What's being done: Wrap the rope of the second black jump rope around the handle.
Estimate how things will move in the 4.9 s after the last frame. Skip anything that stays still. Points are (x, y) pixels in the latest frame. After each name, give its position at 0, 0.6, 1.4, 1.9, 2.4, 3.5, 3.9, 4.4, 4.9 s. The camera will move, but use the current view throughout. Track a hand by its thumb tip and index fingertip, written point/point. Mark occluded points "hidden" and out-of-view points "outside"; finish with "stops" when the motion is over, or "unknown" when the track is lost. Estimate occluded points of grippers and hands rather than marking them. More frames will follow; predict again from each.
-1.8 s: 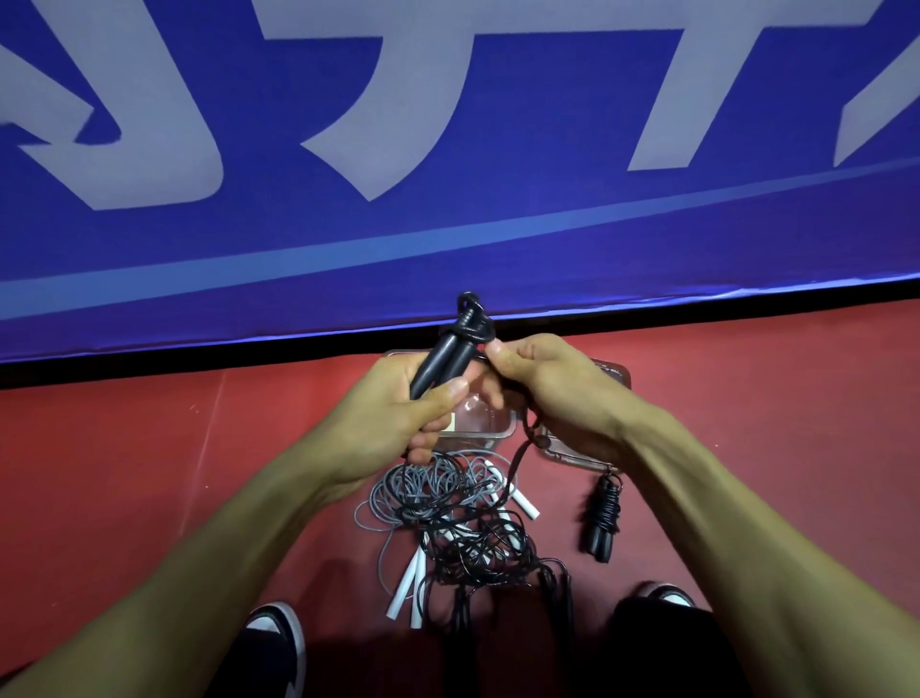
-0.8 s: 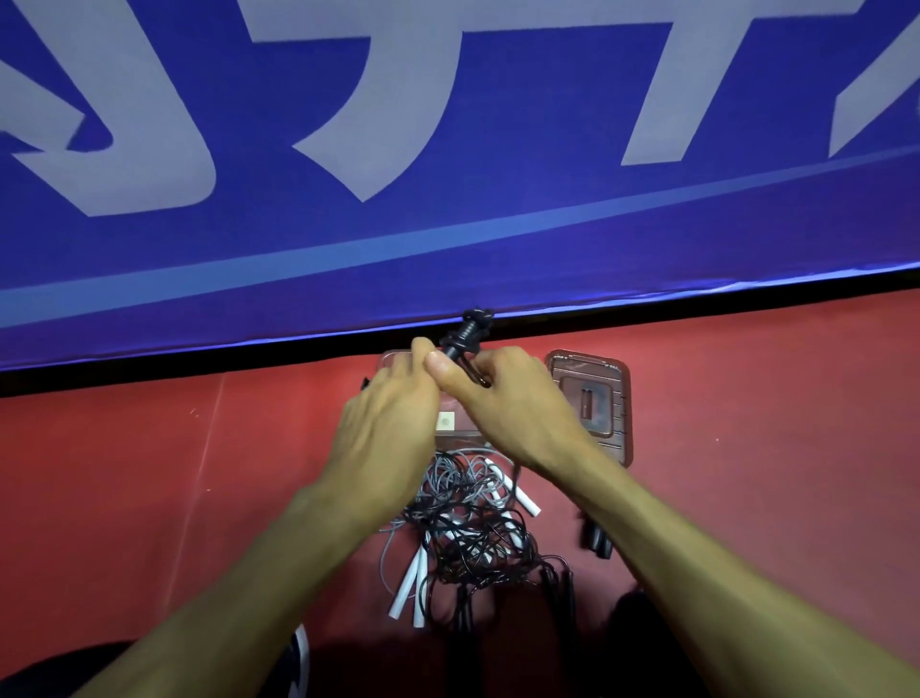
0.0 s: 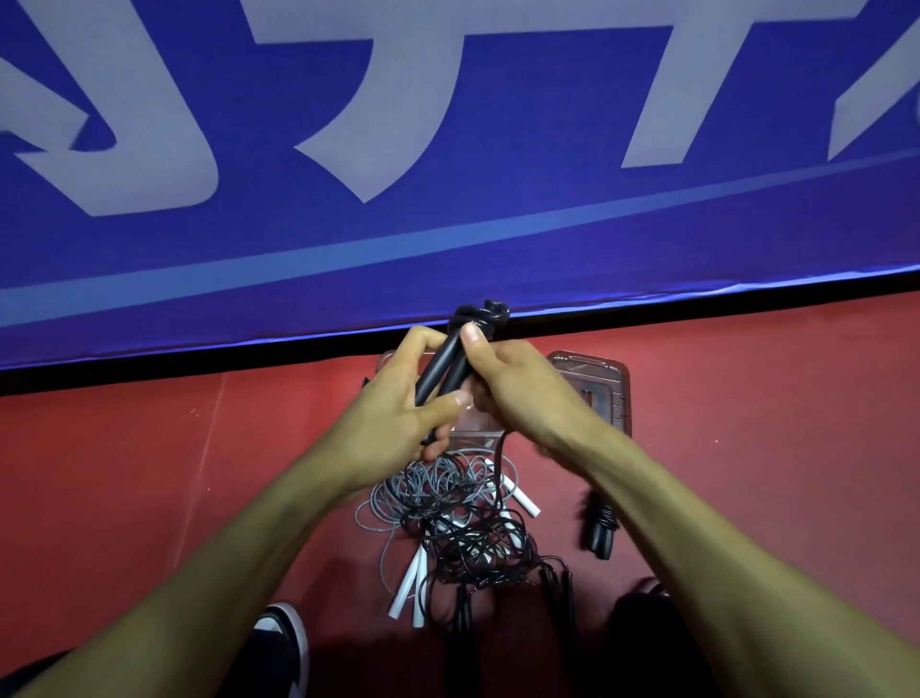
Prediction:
black jump rope: (453, 360) (454, 360) (455, 349) (420, 360) (364, 321) (337, 328) (292, 329) (233, 315) (245, 305)
left hand: (468, 394)/(462, 366) (459, 394)/(459, 365) (451, 338)/(460, 381) (449, 372)/(451, 382) (406, 309)/(396, 326) (361, 320)/(358, 342) (321, 325)/(315, 348) (264, 301)/(259, 329) (278, 291)/(277, 318)
right hand: (464, 319)/(468, 402) (478, 371)/(484, 405) (469, 324)/(464, 390) (451, 344)/(449, 390) (436, 364)/(453, 363) (434, 385)/(483, 407) (436, 410)/(453, 435) (438, 384)/(454, 389) (421, 409)/(436, 457)

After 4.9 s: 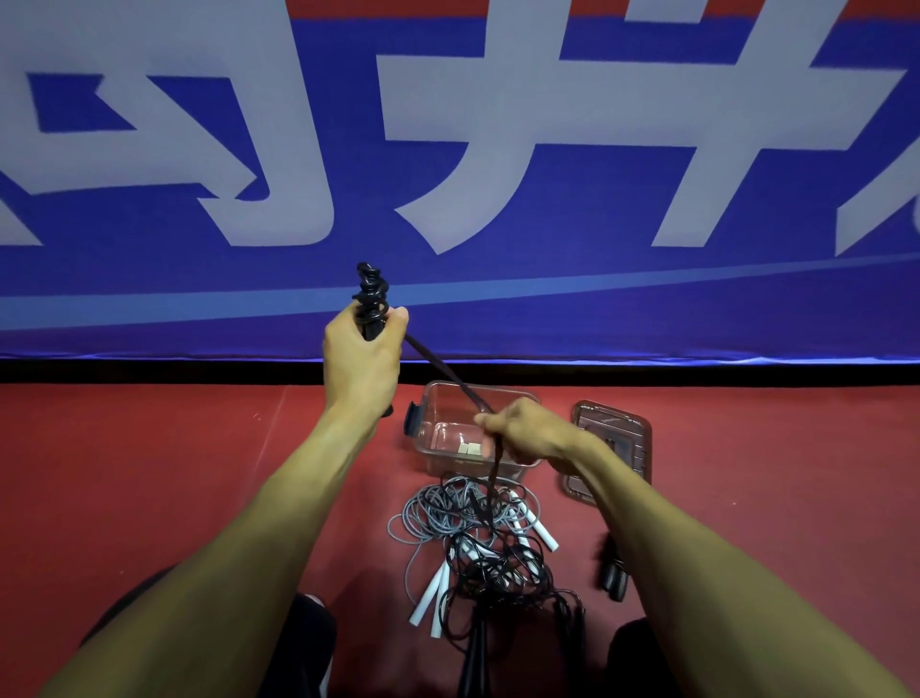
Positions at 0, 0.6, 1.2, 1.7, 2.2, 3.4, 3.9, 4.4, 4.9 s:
black jump rope: (371, 317) (356, 312) (359, 197) (347, 34) outside (448, 366) (474, 365) (482, 363) (494, 380)
left hand: (401, 308)/(400, 325) (385, 305)/(379, 323) (379, 186)/(377, 195) (370, 12)/(372, 34) outside (491, 372)/(468, 369) (477, 392)/(462, 374) (489, 381)/(482, 396) (505, 421)/(501, 413)
right hand: (477, 415)/(486, 454) (526, 342)/(511, 349) (508, 306)/(504, 327) (524, 187)/(512, 222) (521, 54)/(515, 120) (473, 382)/(456, 402) (453, 370)/(474, 406) (492, 347)/(486, 406) (492, 362)/(502, 422)

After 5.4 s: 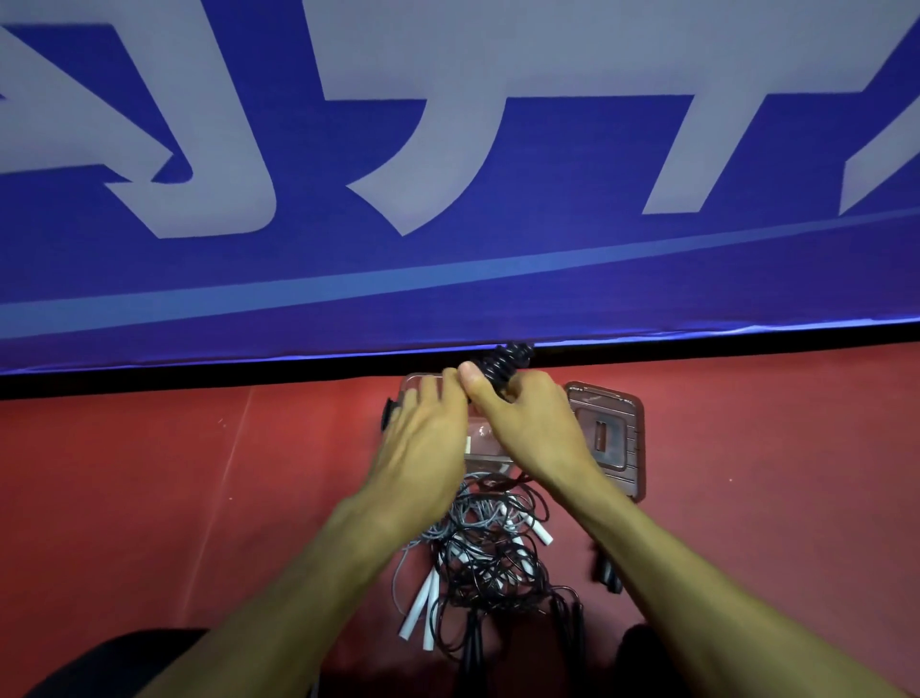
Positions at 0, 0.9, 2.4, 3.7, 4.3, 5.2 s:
black jump rope: (489, 373) (492, 366) (493, 370) (484, 378) (444, 380) (439, 350)
left hand: (450, 424)/(463, 391) (498, 399)/(487, 411) (496, 401)/(474, 403) (489, 399)/(484, 399) (467, 406)/(462, 384) (437, 340)/(463, 376)
right hand: (462, 362)/(498, 422) (471, 357)/(479, 417) (485, 354)/(522, 420) (494, 401)/(483, 415) (476, 397)/(496, 439) (474, 385)/(468, 417)

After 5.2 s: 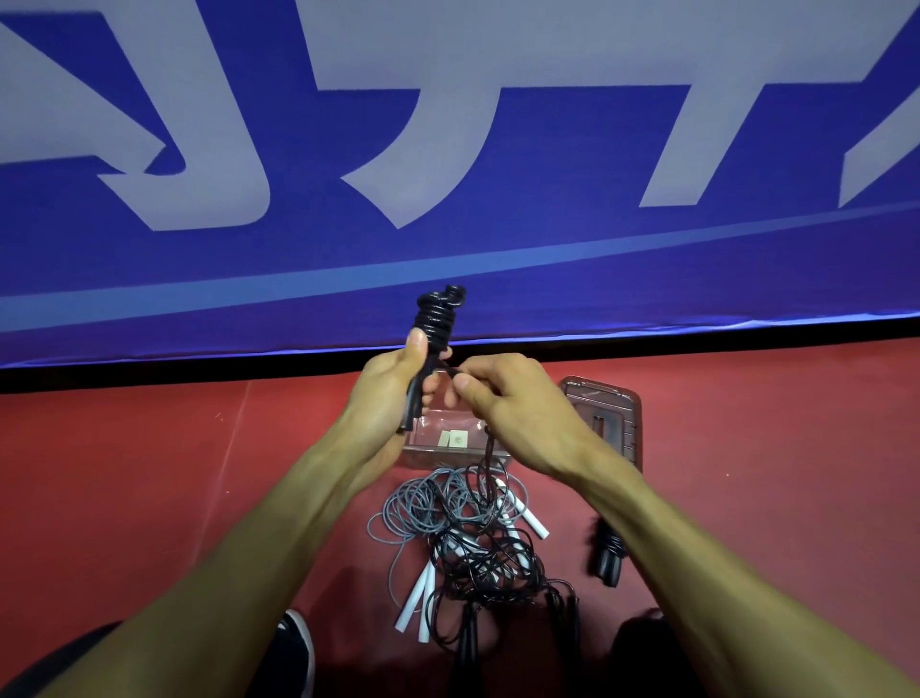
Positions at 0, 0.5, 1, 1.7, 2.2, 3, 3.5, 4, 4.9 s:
black jump rope: (430, 341) (464, 351) (453, 350) (492, 349) (462, 349) (487, 348) (493, 346) (469, 336) (492, 335)
left hand: (428, 331)/(455, 367) (449, 367)/(434, 320) (474, 378)/(467, 374) (475, 378)/(479, 380) (458, 388)/(435, 379) (470, 395)/(460, 366) (459, 387)/(451, 375) (471, 384)/(466, 390) (459, 360)/(466, 351)
right hand: (465, 376)/(459, 408) (451, 353)/(464, 412) (448, 347)/(453, 404) (476, 330)/(490, 401) (447, 358)/(473, 422) (465, 339)/(483, 420) (463, 338)/(485, 414) (467, 352)/(487, 413) (470, 340)/(479, 413)

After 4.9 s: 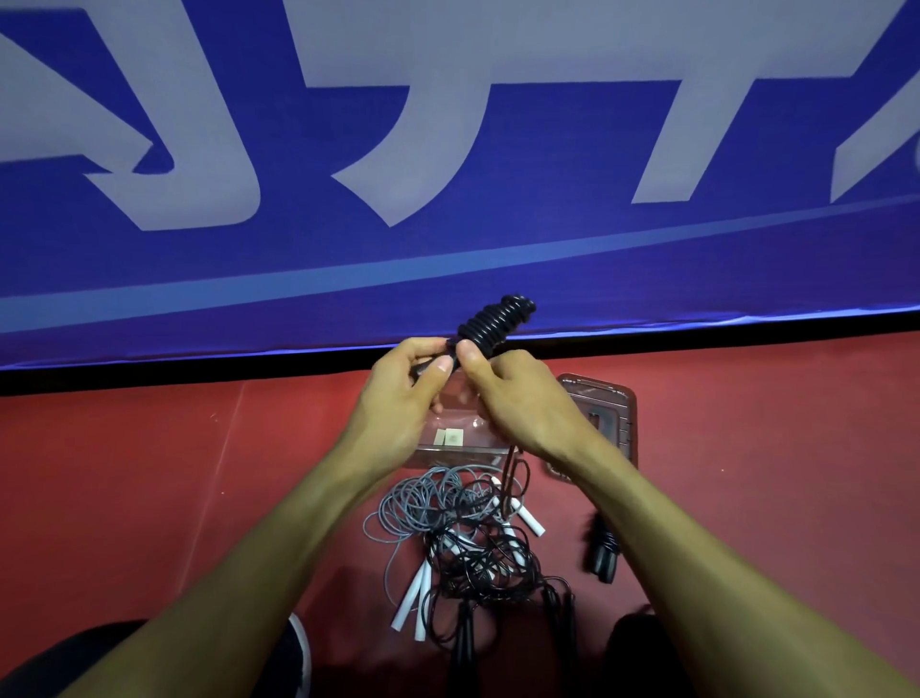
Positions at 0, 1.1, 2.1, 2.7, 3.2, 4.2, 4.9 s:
black jump rope: (482, 332) (481, 329) (484, 336) (478, 339) (458, 358) (446, 357) (457, 349)
left hand: (449, 358)/(456, 349) (448, 361)/(455, 387) (469, 391)/(458, 376) (454, 389)/(425, 384) (451, 418)/(465, 400) (464, 400)/(421, 373) (446, 354)/(461, 383)
right hand: (460, 338)/(470, 411) (451, 342)/(467, 419) (444, 349)/(470, 411) (436, 351)/(465, 409) (421, 378)/(450, 441) (459, 413)/(468, 449) (469, 387)/(463, 429)

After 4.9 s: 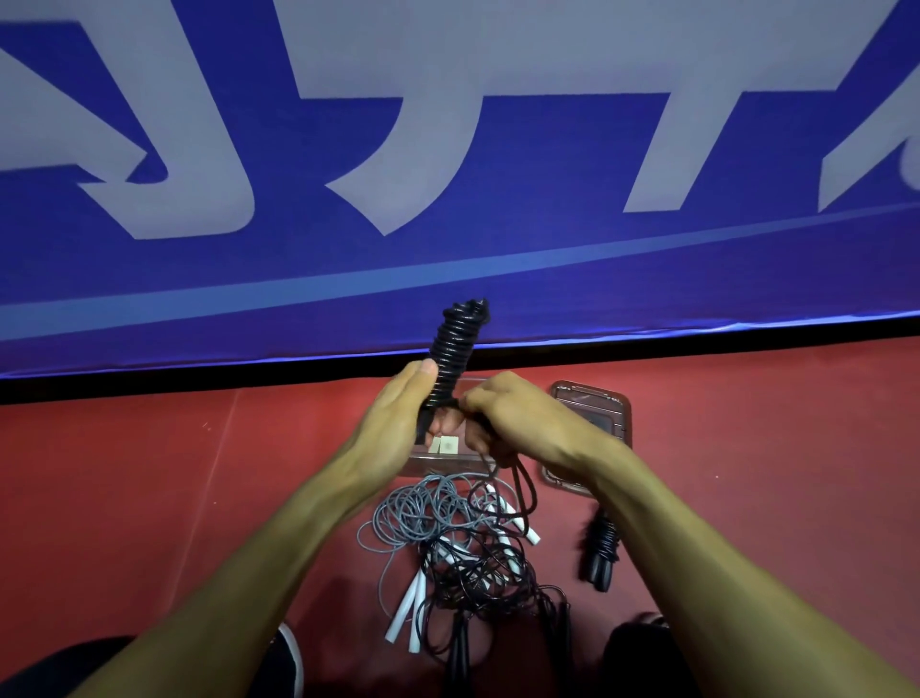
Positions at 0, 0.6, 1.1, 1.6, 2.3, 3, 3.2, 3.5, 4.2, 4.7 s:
black jump rope: (450, 358) (442, 365) (437, 377) (425, 359) (435, 388) (414, 374) (414, 371) (425, 371) (422, 376) (440, 375)
left hand: (438, 363)/(454, 391) (451, 390)/(425, 379) (459, 420)/(443, 393) (442, 382)/(424, 371) (442, 379)/(468, 388) (444, 398)/(420, 380) (446, 399)/(435, 383) (461, 399)/(445, 373) (435, 383)/(428, 372) (470, 425)/(428, 391)
right hand: (462, 396)/(455, 438) (425, 374)/(461, 432) (455, 396)/(474, 441) (448, 393)/(453, 426) (470, 385)/(474, 431) (448, 405)/(456, 439) (443, 412)/(458, 430) (446, 414)/(428, 432) (451, 391)/(448, 430) (427, 369)/(463, 442)

